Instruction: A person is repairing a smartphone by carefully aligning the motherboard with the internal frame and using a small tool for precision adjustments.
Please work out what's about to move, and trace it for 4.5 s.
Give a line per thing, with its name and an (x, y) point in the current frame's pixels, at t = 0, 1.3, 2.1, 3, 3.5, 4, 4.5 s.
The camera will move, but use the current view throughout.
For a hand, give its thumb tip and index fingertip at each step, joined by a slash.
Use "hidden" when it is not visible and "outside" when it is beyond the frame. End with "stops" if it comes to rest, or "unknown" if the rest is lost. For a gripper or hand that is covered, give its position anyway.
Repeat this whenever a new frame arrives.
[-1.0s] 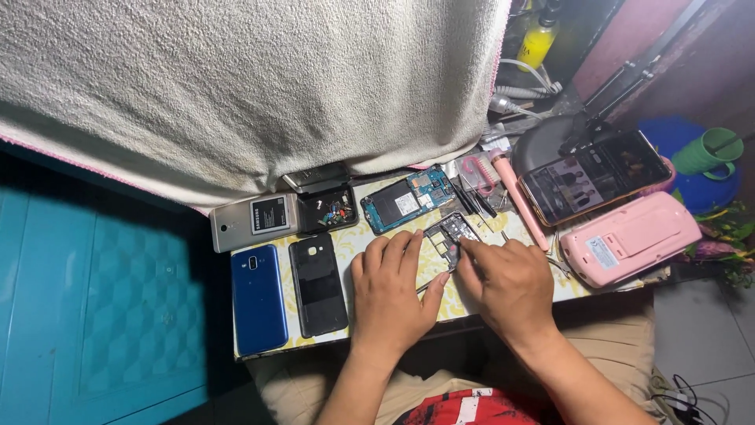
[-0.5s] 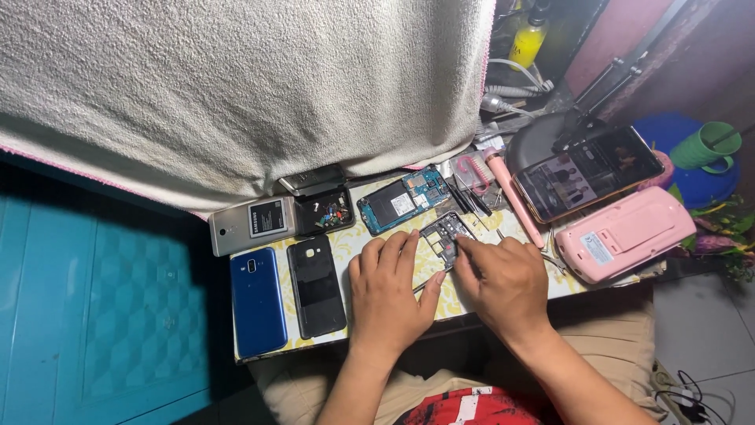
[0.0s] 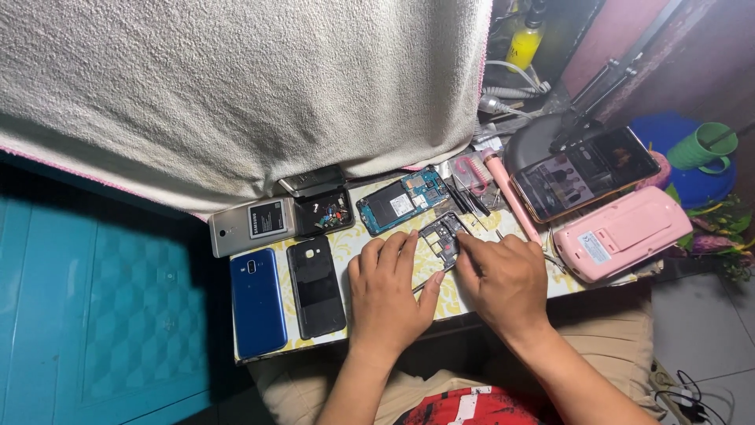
black phone internal frame: (432, 246) (430, 245) (415, 255) (415, 255) (415, 255) (400, 275) (424, 260)
thin metal precision tool: (419, 287) (417, 285) (411, 288) (411, 267) (408, 309) (427, 305) (425, 303)
small pink brush: (471, 172) (471, 172) (471, 172) (435, 237) (428, 244) (371, 263) (473, 230)
left hand: (439, 273)/(414, 235) (438, 271)/(412, 234) (403, 258)/(430, 264) (408, 275)/(431, 277) (403, 311)/(415, 348) (427, 310)/(412, 317) (423, 308)/(415, 317)
right hand: (466, 248)/(462, 234) (476, 258)/(477, 243) (471, 227)/(468, 221) (448, 239)/(460, 243) (431, 251)/(449, 255) (383, 261)/(382, 257) (495, 240)/(495, 240)

